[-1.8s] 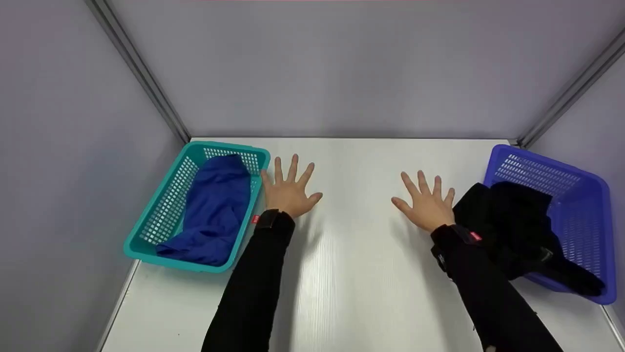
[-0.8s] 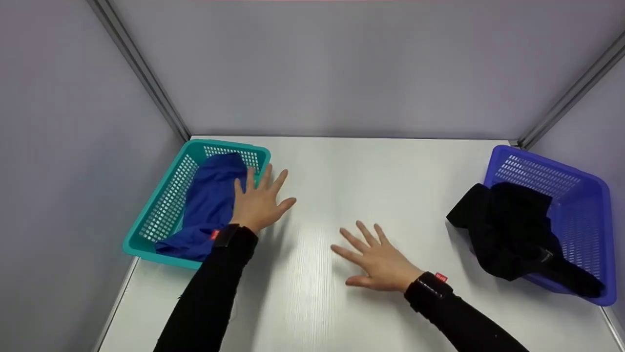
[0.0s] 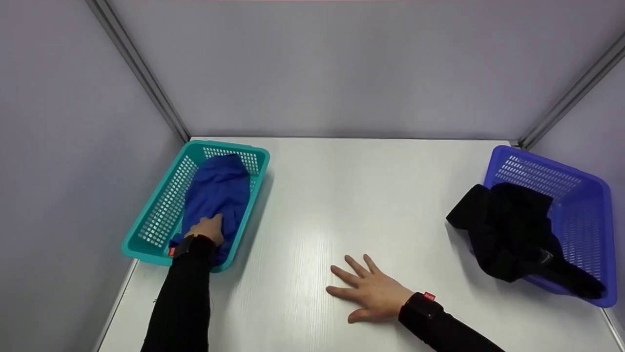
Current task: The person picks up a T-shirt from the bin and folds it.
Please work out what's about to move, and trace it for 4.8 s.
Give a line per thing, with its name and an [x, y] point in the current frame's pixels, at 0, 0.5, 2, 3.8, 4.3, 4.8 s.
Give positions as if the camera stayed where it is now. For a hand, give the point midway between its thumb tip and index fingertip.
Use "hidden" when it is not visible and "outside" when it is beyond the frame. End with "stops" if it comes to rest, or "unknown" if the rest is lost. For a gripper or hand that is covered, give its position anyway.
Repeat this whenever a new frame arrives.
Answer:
blue T-shirt: [215, 199] [251, 153] [351, 204] [380, 196] [382, 193] [362, 197]
left hand: [220, 231] [221, 134] [327, 204] [343, 230] [370, 252] [317, 198]
right hand: [337, 306] [337, 306] [356, 235] [418, 162] [412, 163] [402, 205]

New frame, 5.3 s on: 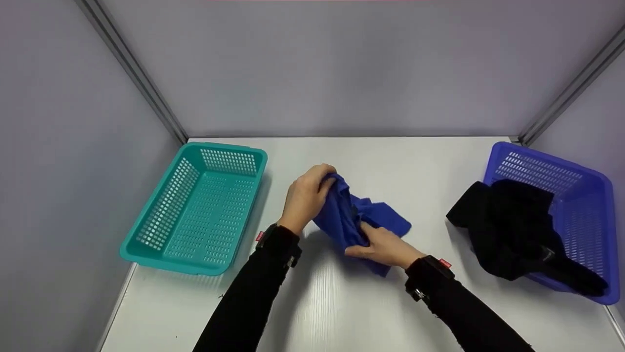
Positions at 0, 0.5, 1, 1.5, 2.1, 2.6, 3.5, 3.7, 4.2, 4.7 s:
blue T-shirt: [352, 219] [347, 214] [390, 206] [391, 215] [353, 213] [360, 223] [357, 229] [356, 233] [359, 239] [362, 249]
left hand: [332, 175] [338, 164] [338, 244] [342, 245] [294, 238] [294, 238] [303, 266] [304, 250] [298, 233] [294, 236]
right hand: [350, 239] [357, 200] [424, 206] [427, 230] [445, 251] [421, 246] [402, 247] [404, 216] [417, 224] [412, 209]

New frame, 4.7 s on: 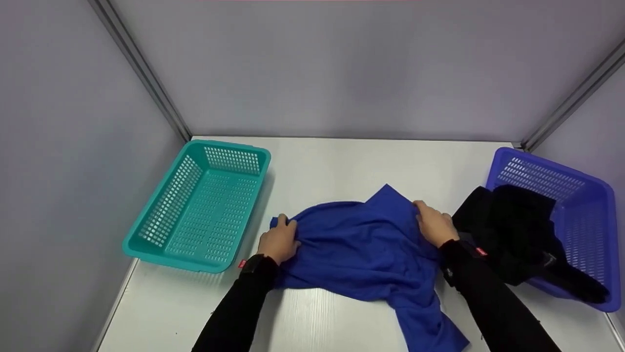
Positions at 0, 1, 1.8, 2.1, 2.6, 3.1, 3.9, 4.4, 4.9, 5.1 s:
blue T-shirt: [363, 250] [360, 215] [358, 202] [361, 201] [355, 202] [354, 205] [350, 207] [356, 201] [357, 199] [361, 195]
left hand: [295, 236] [274, 177] [301, 227] [287, 227] [273, 229] [281, 233] [263, 246] [273, 249] [270, 232] [266, 218]

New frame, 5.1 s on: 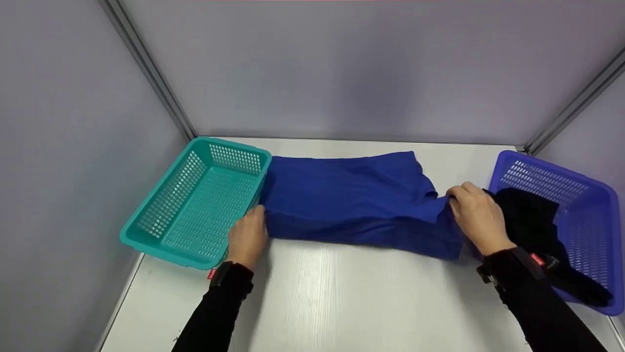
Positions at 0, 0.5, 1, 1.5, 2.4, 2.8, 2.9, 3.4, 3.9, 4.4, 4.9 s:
blue T-shirt: [355, 205] [359, 202] [353, 201] [355, 211] [360, 235] [361, 244] [361, 248] [365, 255] stops
left hand: [261, 219] [266, 213] [294, 229] [288, 243] [294, 237] [294, 243] [294, 244] [289, 220] [287, 227] [286, 217] [286, 226]
right hand: [449, 197] [437, 177] [415, 210] [418, 239] [416, 235] [417, 244] [417, 239] [430, 217] [430, 222] [430, 217] [409, 241]

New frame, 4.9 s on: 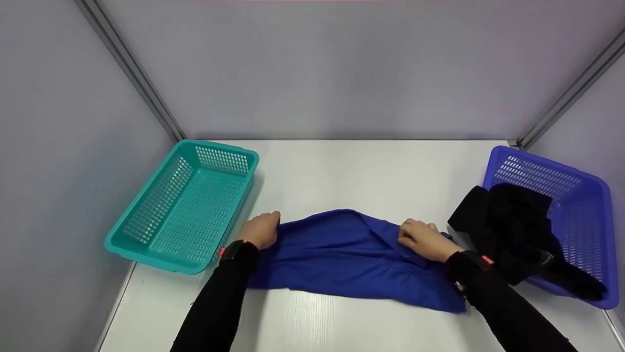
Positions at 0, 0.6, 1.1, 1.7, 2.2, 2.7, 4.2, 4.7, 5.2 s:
blue T-shirt: [353, 256] [355, 256] [357, 243] [353, 258] [354, 260] [349, 260] [348, 221] [340, 195] [340, 198]
left hand: [273, 229] [273, 217] [267, 196] [259, 221] [262, 234] [290, 252] [355, 270] [345, 237] [326, 235]
right hand: [399, 240] [417, 215] [431, 163] [433, 242] [430, 282] [406, 266] [365, 212] [358, 236] [339, 267]

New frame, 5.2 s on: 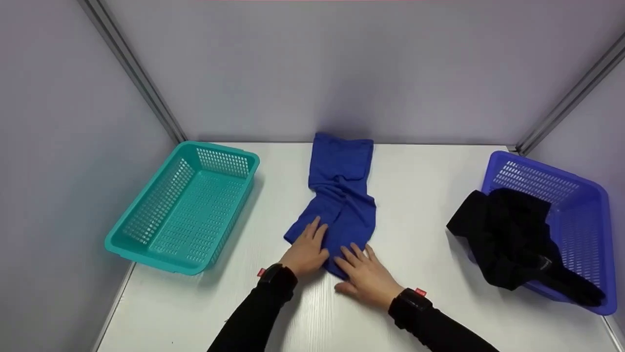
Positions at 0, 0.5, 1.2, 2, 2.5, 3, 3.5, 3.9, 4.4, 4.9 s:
blue T-shirt: [339, 200] [338, 210] [349, 220] [350, 245] [352, 234] [351, 231] stops
left hand: [324, 238] [315, 269] [323, 280] [324, 293] [322, 229] [319, 217] [319, 244] [316, 275] [309, 279] [306, 275]
right hand: [337, 270] [363, 274] [393, 279] [395, 293] [385, 227] [381, 217] [383, 240] [379, 274] [389, 282] [392, 270]

